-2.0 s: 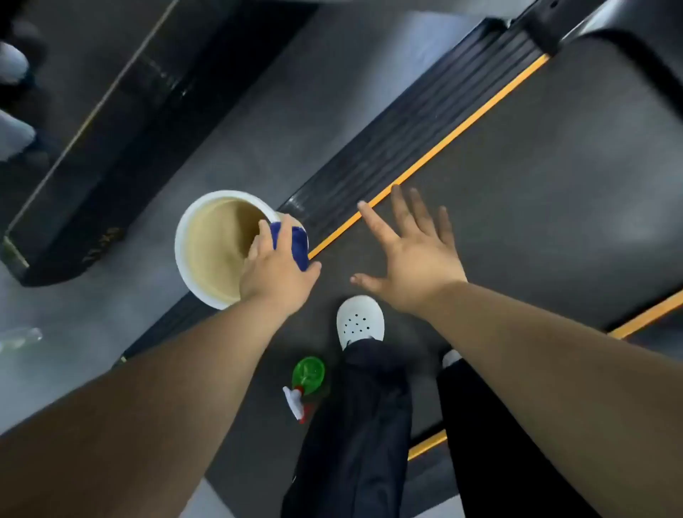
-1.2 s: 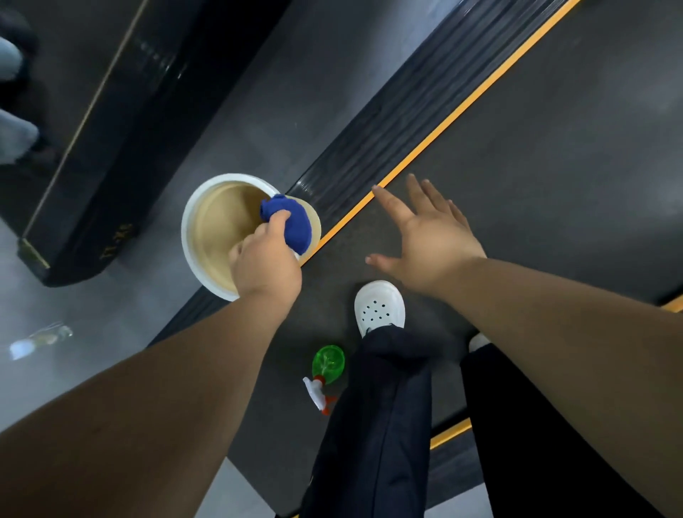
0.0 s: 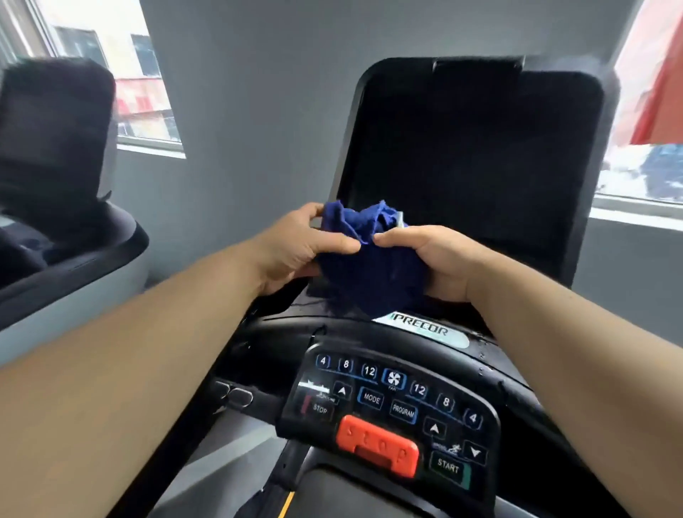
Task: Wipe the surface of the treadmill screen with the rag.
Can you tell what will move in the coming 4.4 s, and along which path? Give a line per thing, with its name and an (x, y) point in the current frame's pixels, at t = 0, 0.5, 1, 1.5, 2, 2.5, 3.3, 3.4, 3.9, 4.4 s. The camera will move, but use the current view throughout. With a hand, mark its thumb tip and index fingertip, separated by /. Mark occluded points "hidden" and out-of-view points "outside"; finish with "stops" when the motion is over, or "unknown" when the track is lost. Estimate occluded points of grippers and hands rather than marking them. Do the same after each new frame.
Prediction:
blue rag: (369, 256) (393, 169) (397, 113) (374, 112) (394, 99) (411, 95) (390, 110) (417, 92) (416, 100) (397, 118)
left hand: (352, 242)/(352, 222) (379, 142)/(374, 130) (384, 110)/(387, 93) (357, 109)/(358, 80) (354, 114)/(354, 82) (354, 107)/(355, 84) (354, 106)/(356, 85) (354, 106)/(356, 85) (354, 106)/(355, 84) (352, 130)/(358, 108)
right hand: (373, 244)/(360, 243) (406, 158)/(402, 150) (411, 130)/(401, 124) (375, 142)/(374, 130) (389, 122)/(393, 110) (408, 117)/(410, 108) (393, 134)/(388, 118) (405, 116)/(408, 96) (402, 123)/(409, 96) (383, 144)/(387, 119)

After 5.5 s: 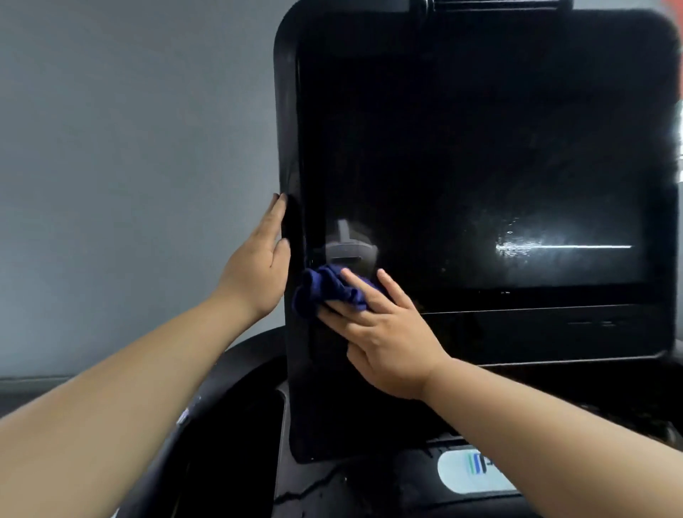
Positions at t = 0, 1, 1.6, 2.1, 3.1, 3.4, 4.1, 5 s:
blue rag: (333, 289) (361, 318) (523, 303) (549, 309) (456, 332) (348, 269) (394, 364) (492, 273)
left hand: (281, 235)/(281, 191) (299, 341)/(314, 293) (304, 346)/(315, 296) (318, 354)/(335, 305) (467, 380)/(471, 331) (366, 286)/(339, 252) (433, 384)/(403, 351) (506, 304)/(498, 262)
right hand: (352, 341)/(318, 306) (394, 358)/(359, 323) (497, 339)/(500, 290) (515, 338)/(526, 291) (582, 333)/(551, 295) (537, 311)/(515, 272) (522, 307)/(503, 266) (641, 244)/(624, 202)

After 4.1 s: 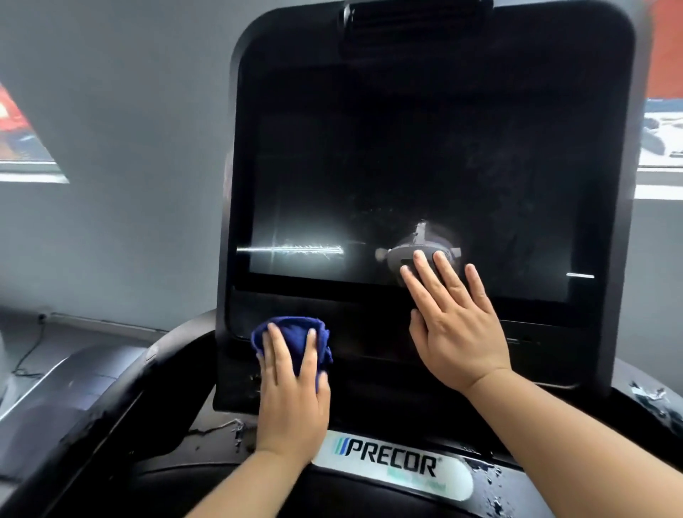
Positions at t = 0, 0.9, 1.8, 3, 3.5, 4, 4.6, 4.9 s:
blue rag: (292, 342) (395, 273) (358, 175) (375, 103) (344, 70) (399, 82) (542, 100) (539, 148)
left hand: (322, 367)/(310, 333) (403, 304)/(405, 263) (378, 190)/(359, 163) (383, 121)/(375, 92) (352, 91)/(331, 65) (401, 100)/(391, 69) (547, 141)/(552, 105) (516, 181)/(510, 131)
right hand: (417, 308)/(410, 267) (561, 260)/(552, 213) (610, 108)/(647, 55) (576, 130)/(591, 83) (619, 115)/(637, 76) (627, 115)/(635, 79) (629, 119)/(634, 81) (573, 131)/(604, 73)

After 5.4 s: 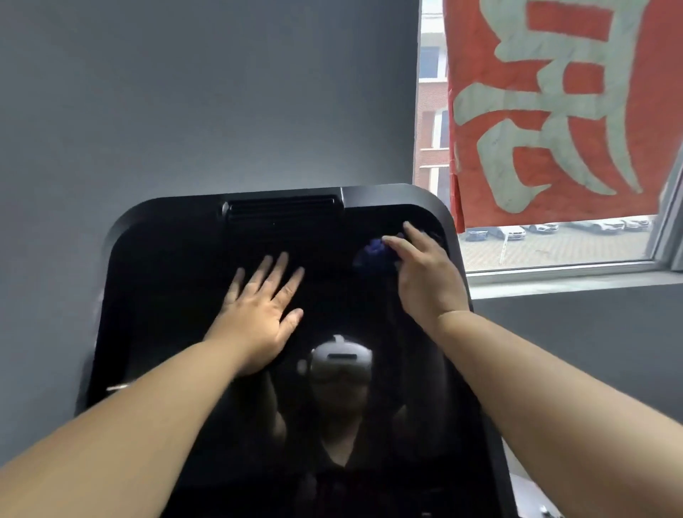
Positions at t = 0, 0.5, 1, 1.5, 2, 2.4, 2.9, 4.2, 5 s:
blue rag: (379, 256) (413, 232) (359, 232) (376, 263) (390, 290) (405, 295) (408, 374) (473, 429) (404, 484)
left hand: (300, 305)/(297, 262) (294, 312)/(296, 279) (254, 300)/(265, 278) (286, 306)/(285, 269) (296, 325)/(300, 299) (314, 356)/(316, 321) (319, 392)/(326, 350) (456, 450)/(464, 430) outside
right hand: (403, 266)/(388, 241) (418, 247)/(422, 232) (363, 254)/(371, 239) (386, 289)/(384, 261) (411, 318)/(408, 293) (427, 322)/(421, 298) (436, 403)/(429, 374) (507, 483)/(494, 445) (492, 482)/(503, 444)

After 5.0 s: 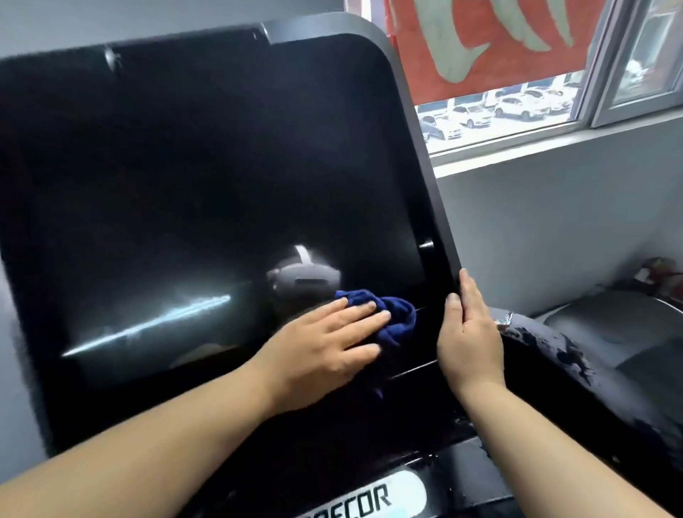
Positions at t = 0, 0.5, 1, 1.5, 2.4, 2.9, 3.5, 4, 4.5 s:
blue rag: (380, 315) (396, 321) (427, 354) (186, 419) (53, 500) (15, 308) outside outside outside
left hand: (360, 359)/(371, 349) (369, 355)/(383, 341) (399, 398)/(419, 379) (160, 452)/(182, 423) outside/(56, 485) outside outside outside outside
right hand: (455, 296)/(461, 267) (468, 306)/(461, 281) (486, 332)/(465, 311) (358, 379)/(354, 373) (197, 413)/(188, 419) (46, 298)/(30, 261) outside outside outside

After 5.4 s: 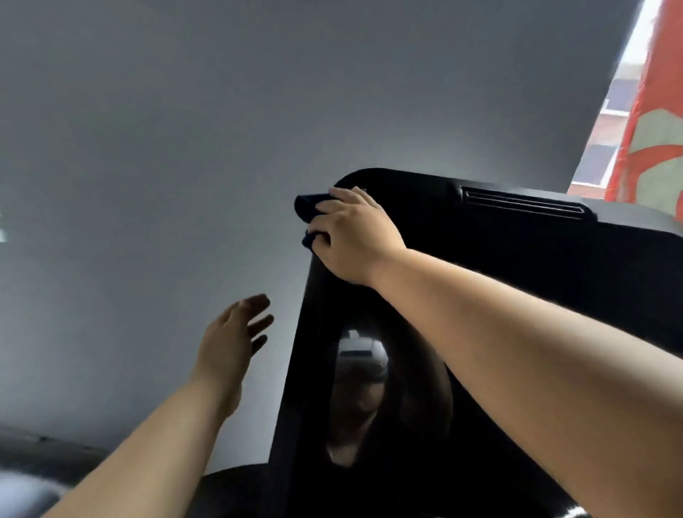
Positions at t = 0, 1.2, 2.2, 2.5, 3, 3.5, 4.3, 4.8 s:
blue rag: (314, 215) (332, 479) outside outside outside outside outside outside
left hand: (246, 303)/(269, 295) (331, 446)/(299, 392) outside outside outside outside outside outside/(636, 500)
right hand: (313, 232)/(306, 230) outside outside outside outside outside outside outside

